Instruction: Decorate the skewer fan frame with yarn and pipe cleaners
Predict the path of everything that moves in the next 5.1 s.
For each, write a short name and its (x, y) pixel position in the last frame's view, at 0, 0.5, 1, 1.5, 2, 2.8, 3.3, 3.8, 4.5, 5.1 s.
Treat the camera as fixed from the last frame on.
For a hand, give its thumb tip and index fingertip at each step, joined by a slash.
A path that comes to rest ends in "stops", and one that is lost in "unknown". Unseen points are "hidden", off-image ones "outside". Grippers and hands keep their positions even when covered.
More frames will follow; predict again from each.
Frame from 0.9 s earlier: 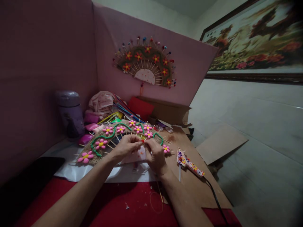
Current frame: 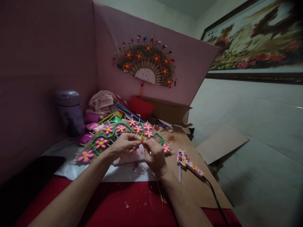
small red pipe cleaner coil: (142, 142) (137, 150) (142, 142) (141, 145) (142, 138) (144, 140) (143, 142) (142, 150) (143, 147) (141, 144)
left hand: (143, 142)/(140, 145) (141, 150)/(136, 152) (144, 142)/(139, 145) (142, 146)/(137, 148) (142, 139)/(140, 141) (145, 140)/(144, 140) (144, 143)/(143, 144) (144, 150)/(143, 152) (145, 148)/(144, 149) (142, 143)/(139, 145)
right hand: (146, 146)/(141, 148) (143, 150)/(138, 152) (146, 147)/(141, 148) (146, 145)/(142, 146) (140, 146)/(138, 149) (143, 144)/(142, 148) (144, 145)/(144, 149) (143, 150)/(145, 155) (145, 148)/(145, 152) (143, 147)/(142, 150)

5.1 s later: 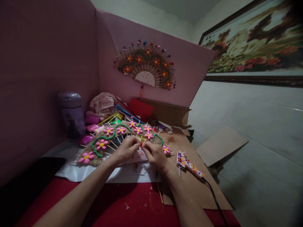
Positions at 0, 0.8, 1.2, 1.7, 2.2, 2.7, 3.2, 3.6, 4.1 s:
right hand: (144, 148)/(142, 152) (141, 149)/(142, 153) (142, 148)/(142, 151) (144, 148)/(143, 150) (144, 143)/(143, 144) (144, 142)/(145, 146) (144, 144)/(144, 147) (147, 142)/(146, 143) (145, 147)/(143, 147)

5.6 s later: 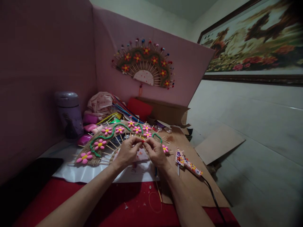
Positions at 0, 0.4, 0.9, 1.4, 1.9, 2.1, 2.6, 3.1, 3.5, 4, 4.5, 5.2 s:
right hand: (144, 143)/(144, 146) (144, 145)/(144, 149) (144, 145)/(145, 149) (146, 142)/(145, 146) (143, 149)/(141, 152) (144, 146)/(143, 149) (144, 143)/(143, 144) (142, 144)/(140, 145) (143, 143)/(141, 145) stops

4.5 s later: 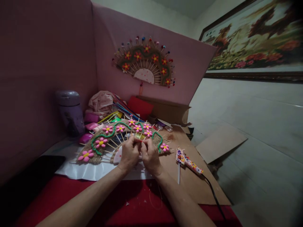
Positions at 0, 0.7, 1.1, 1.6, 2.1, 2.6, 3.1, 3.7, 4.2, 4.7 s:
left hand: (140, 143)/(141, 143) (144, 140)/(142, 141) (143, 141)/(141, 143) (141, 141)/(140, 142) (140, 142)/(140, 143) (138, 146)/(140, 146) (143, 141)/(143, 142) (144, 140)/(143, 144) stops

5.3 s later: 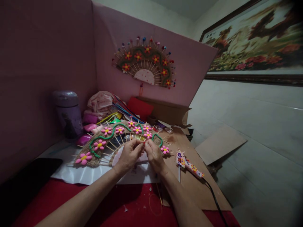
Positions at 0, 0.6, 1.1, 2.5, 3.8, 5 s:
left hand: (145, 144)/(144, 148) (146, 145)/(143, 149) (145, 142)/(144, 145) (143, 145)/(142, 143) (144, 144)/(145, 144) (141, 142)/(140, 140)
right hand: (145, 144)/(145, 151) (145, 145)/(146, 152) (145, 144)/(144, 151) (143, 145)/(142, 147) (144, 144)/(144, 150) (190, 165)/(185, 156)

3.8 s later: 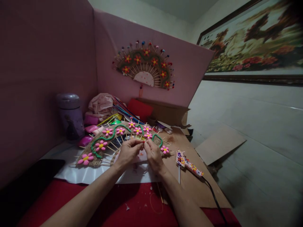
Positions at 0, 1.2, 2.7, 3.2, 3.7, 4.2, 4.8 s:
small red pipe cleaner coil: (144, 142) (140, 140) (146, 148) stops
floral patterned hot glue gun: (186, 162) (184, 160) (164, 159) (164, 159) (165, 159) (162, 165) (157, 171)
left hand: (145, 144)/(145, 144) (141, 142)/(141, 140) (147, 150)/(147, 149) (147, 150)/(147, 150) (147, 150)/(147, 153) stops
right hand: (145, 144)/(144, 149) (190, 164)/(185, 156) (161, 161)/(163, 175) (161, 162)/(162, 174) (161, 164)/(161, 176) (159, 177)/(155, 172) (158, 177)/(155, 168)

